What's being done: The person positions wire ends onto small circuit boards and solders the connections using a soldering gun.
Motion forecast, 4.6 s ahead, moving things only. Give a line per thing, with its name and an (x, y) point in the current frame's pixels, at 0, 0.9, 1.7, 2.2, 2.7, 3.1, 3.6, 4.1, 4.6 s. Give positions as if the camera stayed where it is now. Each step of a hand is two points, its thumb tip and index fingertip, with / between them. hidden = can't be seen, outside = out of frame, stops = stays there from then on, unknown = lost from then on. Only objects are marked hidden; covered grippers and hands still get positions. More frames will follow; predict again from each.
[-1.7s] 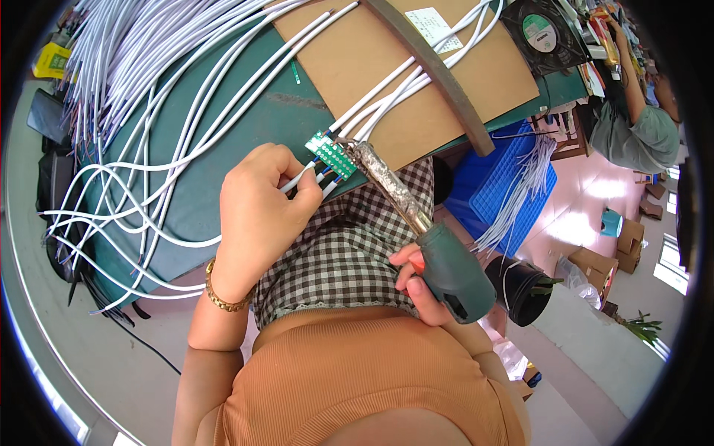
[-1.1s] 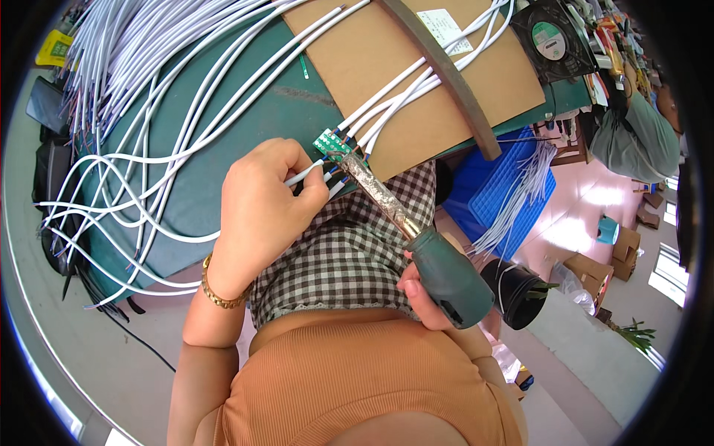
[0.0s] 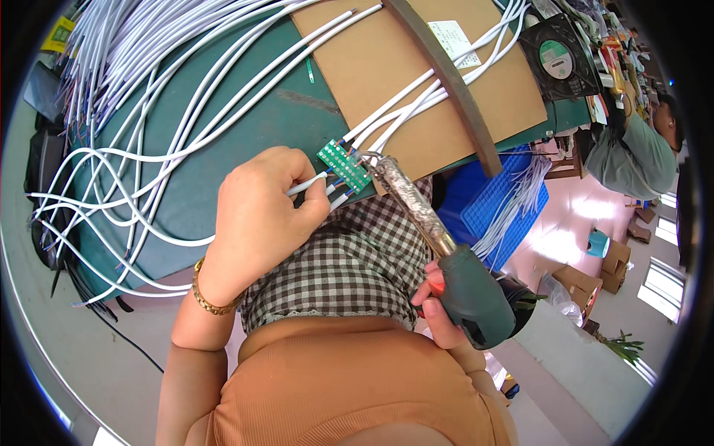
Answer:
green soldering gun: (461, 270) (487, 248) (482, 192) (481, 220) (493, 215) (482, 207) (455, 269) (452, 267) (460, 264)
white cable: (230, 125) (203, 88) (200, 264) (221, 280) (222, 279) (159, 248) (166, 245) stops
white cable: (181, 242) (169, 274) stops
left hand: (314, 185)/(302, 186) (356, 13)/(343, 8) (368, 241)/(371, 244) (367, 266)/(371, 270) (367, 273)/(373, 275) (271, 160)/(269, 150) (293, 179)/(289, 180) (300, 185)/(292, 186) (305, 185)/(294, 189)
right hand: (415, 305)/(422, 280) (467, 291)/(453, 246) (404, 244)/(430, 188) (385, 255)/(425, 190) (403, 259)/(438, 215) (415, 239)/(436, 198) (407, 300)/(411, 265) (408, 303)/(412, 274) (417, 300)/(421, 285)

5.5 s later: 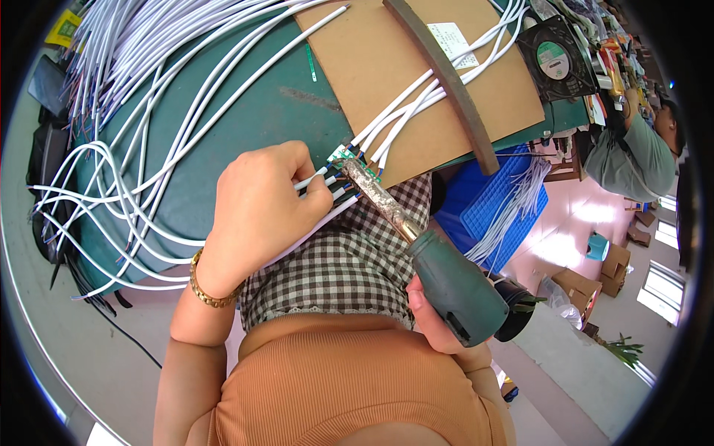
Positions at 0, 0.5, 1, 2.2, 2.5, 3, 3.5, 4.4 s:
green soldering gun: (435, 256) (437, 252) (449, 248) (544, 181) (538, 178) (562, 109) (523, 138) (511, 246)
green circuit board with attached white cables: (353, 167) (353, 167) (353, 167) (353, 167) (355, 169) (366, 170) (368, 142) (358, 147)
long brown metal bar: (450, 80) (450, 80) (450, 80) (450, 80) (449, 82) (451, 47) (434, 66) (424, 69)
white cable: (178, 240) (178, 239) (183, 241) (185, 241) (194, 241) (178, 240) (208, 270) (227, 271)
white cable: (173, 260) (173, 260) (173, 260) (173, 260) (190, 269) (168, 283) (203, 301) (212, 267)
left hand: (303, 182)/(293, 183) (304, 183)/(294, 181) (311, 180)/(298, 180) (309, 183)/(301, 180) (343, 208)/(333, 155) (355, 183)/(354, 153) (372, 140)/(366, 129) (331, 138)/(330, 143)
right hand: (411, 307)/(412, 286) (411, 302)/(410, 283) (420, 290)/(428, 281) (482, 175)/(517, 164) (478, 163)/(497, 158) (493, 119)/(576, 113) (453, 151)/(526, 134) (444, 235)/(482, 207)

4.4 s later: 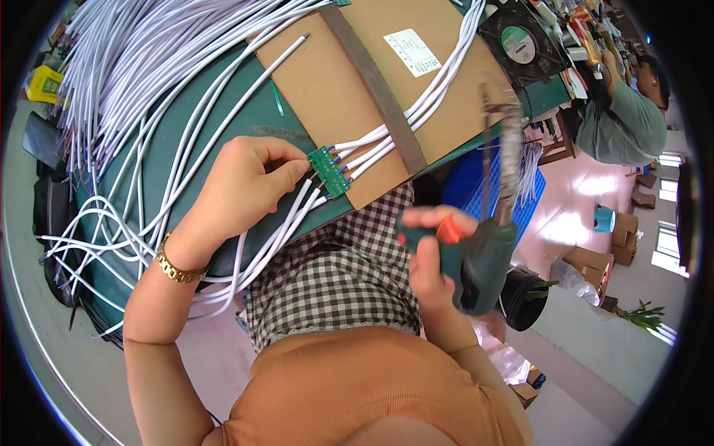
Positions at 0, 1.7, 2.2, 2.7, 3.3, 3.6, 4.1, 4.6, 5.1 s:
green soldering gun: (491, 243) (406, 264) (404, 266) (430, 259) (441, 256) (448, 256) (436, 261) (432, 258) (420, 260)
white cable: (229, 299) (197, 276) stops
left hand: (303, 167)/(304, 171) (303, 173)/(301, 177) (303, 174)/(299, 179) (305, 174)/(299, 179) (279, 183)/(273, 162) (300, 203)/(299, 194) (301, 186)/(294, 186) (303, 187)/(297, 184) (304, 183)/(301, 182)
right hand: (423, 242)/(456, 209) (376, 281)/(378, 272) (377, 283)/(380, 272) (389, 277)/(392, 263) (413, 270)/(416, 253) (411, 267)/(413, 258) (402, 279)/(403, 260) (402, 293)/(402, 265) (393, 295)/(395, 273)

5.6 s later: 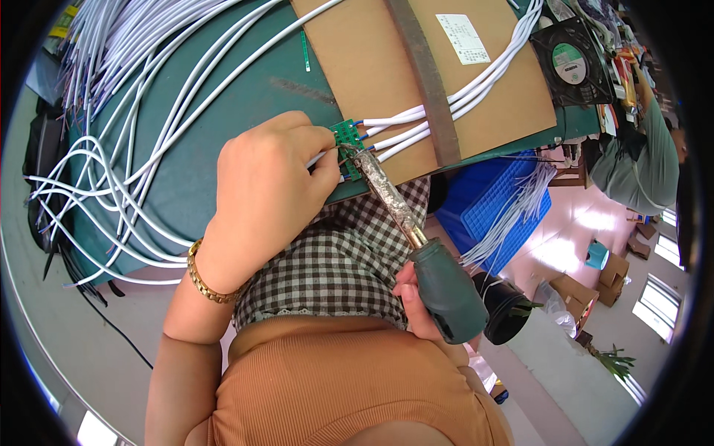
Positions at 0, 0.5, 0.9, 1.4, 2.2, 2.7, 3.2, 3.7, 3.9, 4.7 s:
green soldering gun: (433, 263) (440, 263) (456, 267) (467, 270) (437, 275) (423, 277) (417, 278) (440, 278) (437, 276) (454, 272)
left hand: (322, 151)/(321, 150) (323, 151)/(313, 163) (319, 154)/(322, 148) (328, 197)/(337, 185) (302, 200)/(329, 169) (305, 204)/(332, 163) (311, 202)/(332, 161) (303, 200)/(328, 162) (309, 199)/(320, 178) (329, 196)/(325, 176)
right hand: (402, 286)/(405, 274) (407, 285)/(409, 274) (416, 292)/(426, 262) (417, 292)/(431, 259) (401, 295)/(410, 275) (397, 298)/(405, 279) (389, 305)/(405, 279) (408, 288)/(405, 271) (401, 292)/(402, 272) (406, 294)/(419, 268)

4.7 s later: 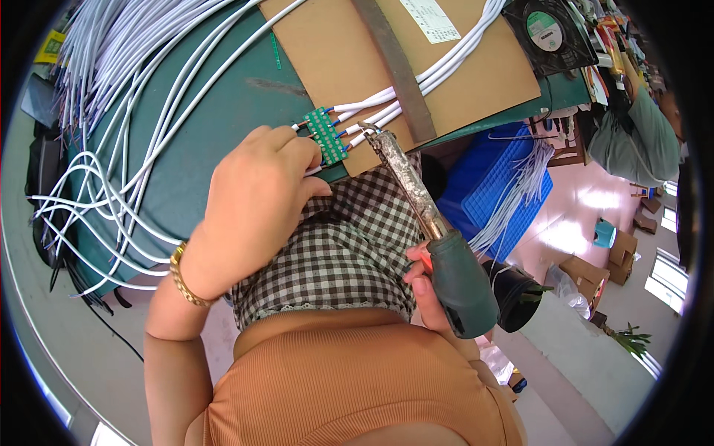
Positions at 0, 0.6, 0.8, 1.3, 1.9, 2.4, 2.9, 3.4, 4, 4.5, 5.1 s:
green soldering gun: (451, 255) (453, 252) (448, 253) (457, 259) (443, 267) (455, 279) (446, 271) (468, 272) (511, 183) (477, 168) (462, 148)
green circuit board with attached white cables: (325, 136) (325, 136) (325, 136) (325, 136) (325, 136) (325, 136) (325, 136) (325, 136) (323, 134) (341, 146) (360, 151)
left hand: (313, 186)/(305, 165) (303, 164)/(308, 155) (305, 164)/(309, 159) (307, 170)/(306, 166) (310, 173)/(305, 166) (306, 173)/(303, 167) (310, 175)/(308, 164) (307, 170)/(307, 160) (310, 166)/(299, 142) (328, 145)/(323, 146) (345, 139)/(354, 144)
right hand: (403, 282)/(414, 254) (406, 274)/(410, 248) (403, 276)/(407, 250) (413, 281)/(417, 253) (415, 289)/(415, 268) (421, 292)/(418, 275) (418, 291)/(416, 275) (422, 283)/(435, 249) (448, 190)/(465, 162) (412, 183)/(431, 143) (405, 175)/(386, 151)

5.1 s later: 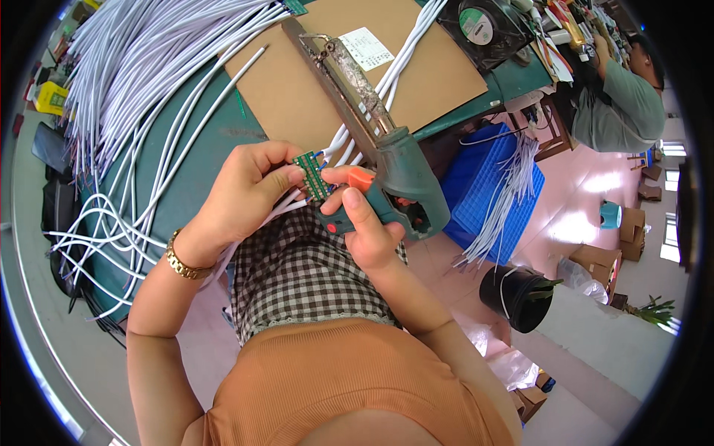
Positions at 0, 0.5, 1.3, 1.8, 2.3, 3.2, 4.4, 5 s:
green soldering gun: (399, 158) (406, 169) (413, 157) (417, 160) (440, 172) (374, 148) (377, 151) (407, 179)
green circuit board with attached white cables: (314, 177) (317, 178) (329, 183) (333, 183) (353, 182) (296, 187) (303, 189) (293, 188)
left hand: (299, 169)/(309, 172) (307, 172)/(316, 175) (310, 184)/(321, 176) (318, 185)/(331, 178) (337, 184)/(338, 179) (280, 187)/(282, 198) (297, 189)/(289, 210) (295, 195)/(291, 224)
right hand: (350, 190)/(334, 174) (351, 195)/(339, 179) (359, 183)/(369, 142) (367, 182)/(370, 152) (392, 192)/(381, 167) (331, 191)/(331, 152) (336, 191)/(323, 190) (361, 217)/(349, 200)

